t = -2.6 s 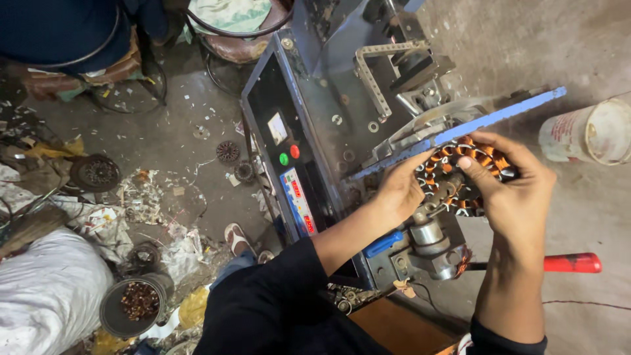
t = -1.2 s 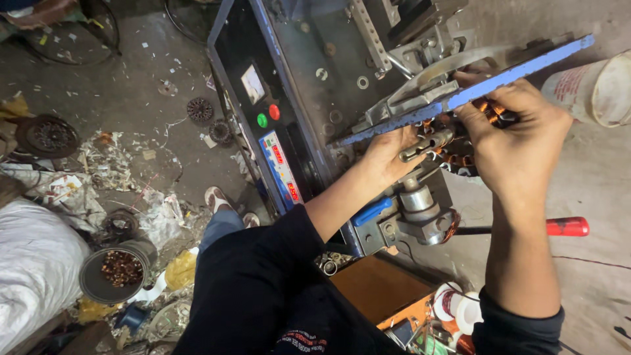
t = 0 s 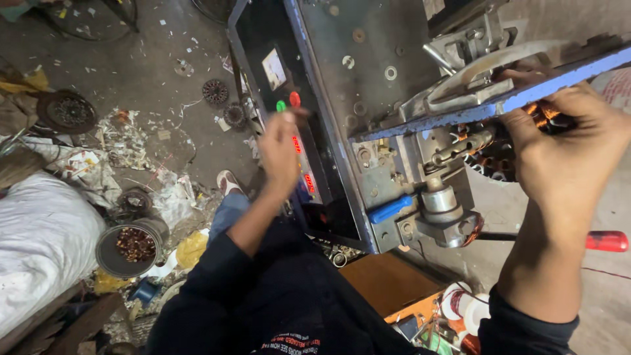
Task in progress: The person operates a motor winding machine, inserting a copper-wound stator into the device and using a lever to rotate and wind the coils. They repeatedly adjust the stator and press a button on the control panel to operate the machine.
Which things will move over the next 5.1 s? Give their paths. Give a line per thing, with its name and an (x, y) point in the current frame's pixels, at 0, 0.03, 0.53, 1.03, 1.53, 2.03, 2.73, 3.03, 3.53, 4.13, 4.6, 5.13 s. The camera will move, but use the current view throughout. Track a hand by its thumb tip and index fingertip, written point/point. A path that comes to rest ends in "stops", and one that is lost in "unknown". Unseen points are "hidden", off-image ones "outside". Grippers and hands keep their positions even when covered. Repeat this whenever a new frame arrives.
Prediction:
copper-wound stator: (513, 138) (513, 138) (504, 134) (504, 134) (506, 136) (500, 142) (499, 141) (502, 141) (502, 142) (498, 141) (501, 140) (505, 141)
left hand: (288, 117)/(301, 115) (304, 123)/(320, 124) (456, 102)/(476, 94) (464, 103)/(478, 97) (460, 110)/(480, 100) (429, 103)/(456, 102) (425, 101)/(448, 97) (430, 101)/(451, 101) (435, 103)/(449, 98) (431, 100)/(454, 96) (448, 114)/(458, 107) (434, 102)/(449, 102)

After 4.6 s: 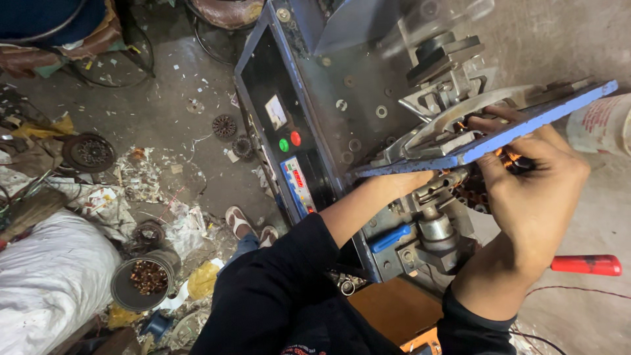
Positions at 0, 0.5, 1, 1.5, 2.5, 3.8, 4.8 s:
left hand: (441, 144)/(451, 136) (427, 133)/(441, 132) stops

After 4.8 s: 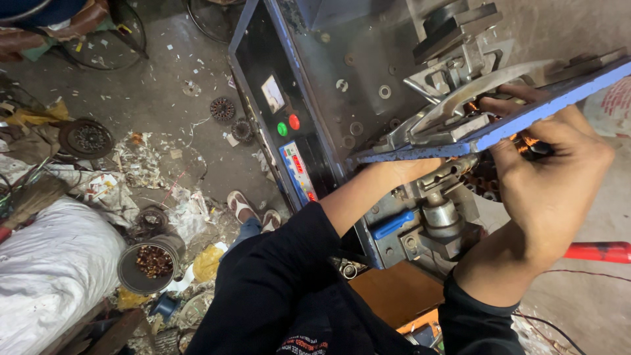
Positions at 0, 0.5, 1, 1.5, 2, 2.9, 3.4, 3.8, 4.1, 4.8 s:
copper-wound stator: (503, 156) (502, 154) (500, 154) (500, 153) (500, 153) (501, 154) (501, 154) (501, 151) (486, 142) (476, 144)
left hand: (433, 114)/(452, 116) (434, 115)/(451, 113) (433, 131)/(451, 115) (445, 128)/(456, 118) (437, 116)/(450, 114) (437, 122)/(452, 116) (439, 123)/(453, 117) (435, 128)/(456, 115) (433, 122)/(456, 119) (402, 51)/(426, 34)
right hand: (498, 136)/(495, 98) (490, 132)/(496, 96) (492, 131)/(494, 97) (493, 132)/(495, 98) (491, 131)/(494, 97) (492, 132)/(496, 98) (491, 131)/(494, 96) (489, 133)/(494, 99) (479, 130)/(488, 95) (472, 125)/(484, 100)

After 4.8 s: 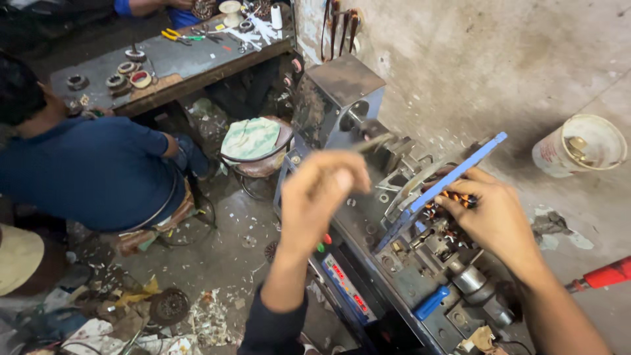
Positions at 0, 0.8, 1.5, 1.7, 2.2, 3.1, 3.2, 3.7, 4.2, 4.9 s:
copper-wound stator: (452, 212) (449, 209) (449, 217) (450, 215) (457, 220) (467, 234) (467, 235) (471, 236) (472, 238) (474, 242)
perforated L-shaped metal winding arm: (373, 144) (424, 126) stops
left hand: (349, 176)/(359, 166) (420, 117)/(411, 113) (438, 253)/(417, 220) (449, 236)/(427, 211) (456, 247)/(434, 218) (460, 268)/(452, 244) (462, 269)/(454, 248) (461, 275)/(458, 248) (462, 274)/(463, 234) (462, 273)/(462, 233)
right hand: (441, 200)/(439, 182) (440, 200)/(441, 182) (440, 203)/(438, 184) (442, 202)/(440, 182) (452, 220)/(464, 193) (465, 237)/(478, 218) (466, 236)/(473, 218) (465, 234)/(475, 216) (467, 239)/(472, 216) (473, 244)/(504, 232)

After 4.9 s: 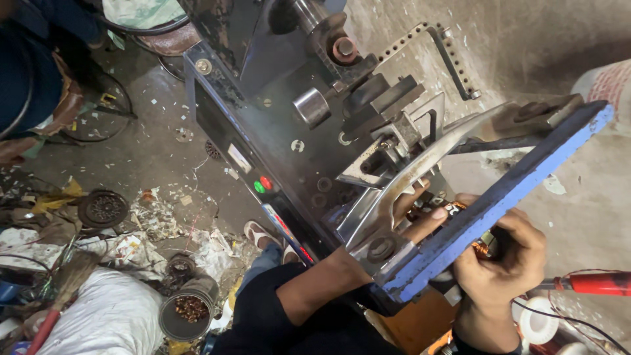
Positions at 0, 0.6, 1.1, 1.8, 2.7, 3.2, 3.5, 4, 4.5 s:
copper-wound stator: (456, 225) (458, 224) (457, 226) (466, 235) (465, 232) (462, 229) (468, 228) (468, 239) (462, 239)
left hand: (431, 253)/(445, 217) (437, 255)/(446, 217) (440, 258)/(451, 220) (440, 262)/(449, 231) (447, 261)/(457, 234) (446, 257)/(456, 232) (444, 266)/(458, 235) (442, 266)/(453, 231) (462, 260)/(457, 232)
right hand: (455, 229)/(500, 220) (460, 227)/(484, 218) (461, 228)/(488, 207) (468, 241)/(502, 235) (461, 235)/(469, 216) (464, 236)/(470, 211) (466, 238)/(476, 202) (471, 245)/(501, 238) (456, 247)/(461, 236)

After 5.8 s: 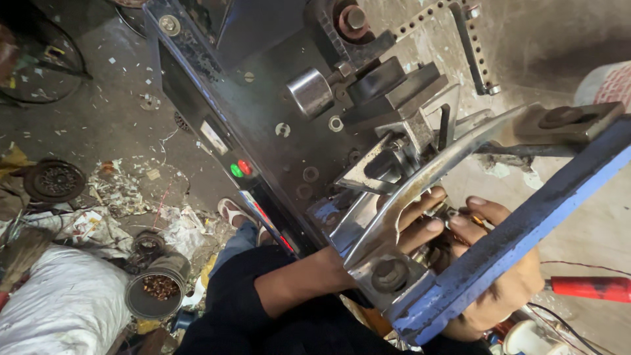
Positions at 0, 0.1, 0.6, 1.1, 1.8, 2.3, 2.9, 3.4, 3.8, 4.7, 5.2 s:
copper-wound stator: (454, 233) (452, 230) (454, 228) (459, 245) (465, 249) (467, 255) (466, 253) (459, 246) (450, 243) (453, 232) (450, 213)
left hand: (424, 263)/(443, 226) (423, 259)/(439, 213) (419, 243)/(429, 194) (436, 257)/(444, 221) (438, 265)/(450, 234) (454, 259)/(480, 231) (443, 267)/(471, 232) (443, 264)/(456, 226) (430, 261)/(445, 227) (420, 250)/(445, 232) (428, 234)/(451, 213)
right hand: (453, 237)/(461, 229) (453, 237)/(463, 220) (464, 239)/(507, 224) (470, 258)/(502, 270) (448, 247)/(462, 245) (454, 286)/(461, 268) (442, 258)/(472, 251) (456, 254)/(482, 243) (461, 258)/(482, 239) (432, 248)/(460, 253) (460, 221)/(475, 220)

